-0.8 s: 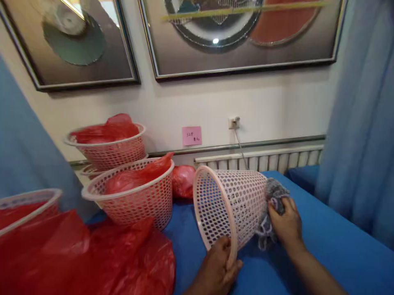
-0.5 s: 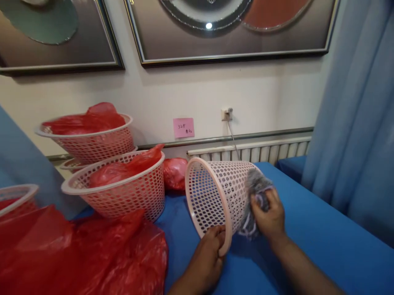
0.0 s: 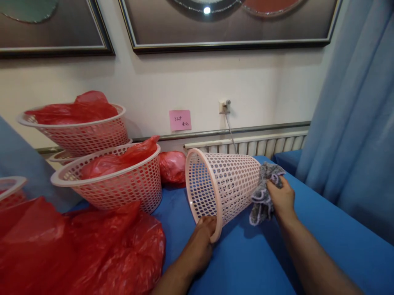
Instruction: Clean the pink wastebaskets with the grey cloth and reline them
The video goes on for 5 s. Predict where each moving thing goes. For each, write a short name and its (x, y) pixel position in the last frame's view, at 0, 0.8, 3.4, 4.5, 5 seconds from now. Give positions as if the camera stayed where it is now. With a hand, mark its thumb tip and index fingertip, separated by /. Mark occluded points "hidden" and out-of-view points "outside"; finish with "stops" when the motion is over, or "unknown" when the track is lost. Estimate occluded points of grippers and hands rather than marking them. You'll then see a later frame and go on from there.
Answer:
pink perforated wastebasket: (222, 189) (221, 193) (216, 194) (212, 195) (215, 194)
grey cloth: (265, 193) (254, 193) (244, 215) (243, 223) (261, 199)
left hand: (220, 233)/(232, 222) (221, 249)/(229, 223) (236, 261)/(229, 215) (231, 253)/(241, 235) (225, 244)/(237, 241)
right hand: (266, 181)/(268, 178) (253, 192)/(251, 184) (243, 215)/(239, 202) (240, 228)/(236, 220) (262, 185)/(261, 182)

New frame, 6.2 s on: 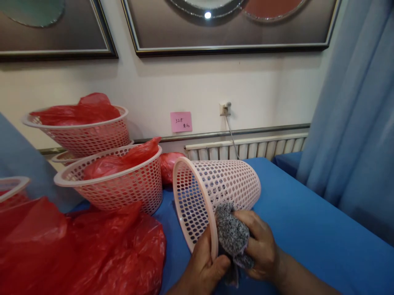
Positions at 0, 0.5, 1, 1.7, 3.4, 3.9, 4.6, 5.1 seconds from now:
pink perforated wastebasket: (214, 197) (214, 200) (215, 198) (215, 195) (229, 190) (222, 191) (218, 198) (212, 196)
grey cloth: (233, 238) (263, 201) (247, 215) (235, 247) (252, 210) (234, 236) (266, 185) (250, 184)
left hand: (226, 265)/(228, 217) (239, 262)/(236, 225) unknown
right hand: (239, 256)/(227, 242) (263, 188)/(262, 184) (249, 216)/(247, 207) (237, 260)/(226, 243) (251, 208)/(251, 199) (237, 239)/(231, 220) (262, 186)/(275, 175) (242, 191)/(256, 172)

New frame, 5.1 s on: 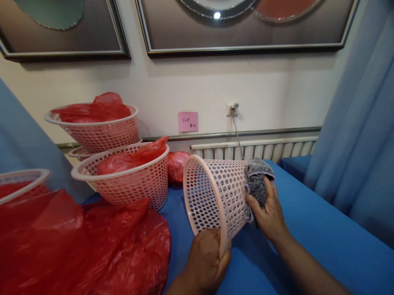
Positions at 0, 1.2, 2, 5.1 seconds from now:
pink perforated wastebasket: (219, 196) (223, 192) (229, 190) (229, 189)
grey cloth: (257, 185) (243, 198) (238, 220) (246, 222)
left hand: (227, 241)/(228, 249) (224, 246)/(229, 247) (242, 251)/(243, 230) (235, 257)/(234, 233)
right hand: (249, 192)/(263, 174) (247, 214)/(250, 192) (246, 247)/(241, 221) (254, 249)/(248, 224)

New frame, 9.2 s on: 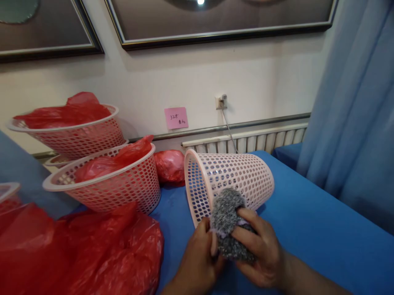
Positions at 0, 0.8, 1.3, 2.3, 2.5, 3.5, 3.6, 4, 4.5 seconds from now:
pink perforated wastebasket: (225, 185) (223, 186) (226, 193) (219, 191) (223, 189) hidden hidden (222, 188) (213, 202)
grey cloth: (229, 224) (233, 226) (259, 189) (239, 218) (237, 218) (269, 186) (260, 190) (232, 230) (263, 188)
left hand: (227, 249)/(230, 233) (223, 248)/(231, 250) (218, 246)/(228, 246) (223, 255)/(232, 252) (219, 254)/(232, 249) unknown
right hand: (239, 258)/(225, 235) (241, 250)/(231, 231) (258, 203)/(259, 186) (245, 237)/(239, 219) (243, 243)/(234, 225) (267, 190)/(268, 176) (261, 204)/(261, 187) (244, 254)/(223, 237) (260, 191)/(260, 177)

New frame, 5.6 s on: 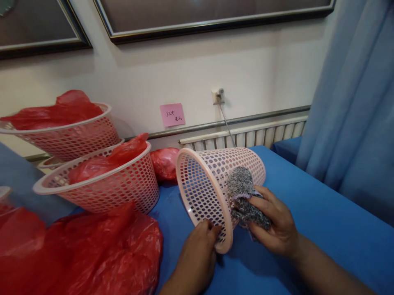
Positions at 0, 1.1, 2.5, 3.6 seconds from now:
pink perforated wastebasket: (217, 190) (209, 200) hidden (207, 193)
grey cloth: (245, 199) (247, 210) (250, 172) (259, 168)
left hand: (226, 248)/(229, 233) (227, 266)/(240, 240) unknown
right hand: (253, 222)/(243, 204) (252, 227)/(247, 209) (253, 190)/(247, 166) (254, 172)/(260, 158)

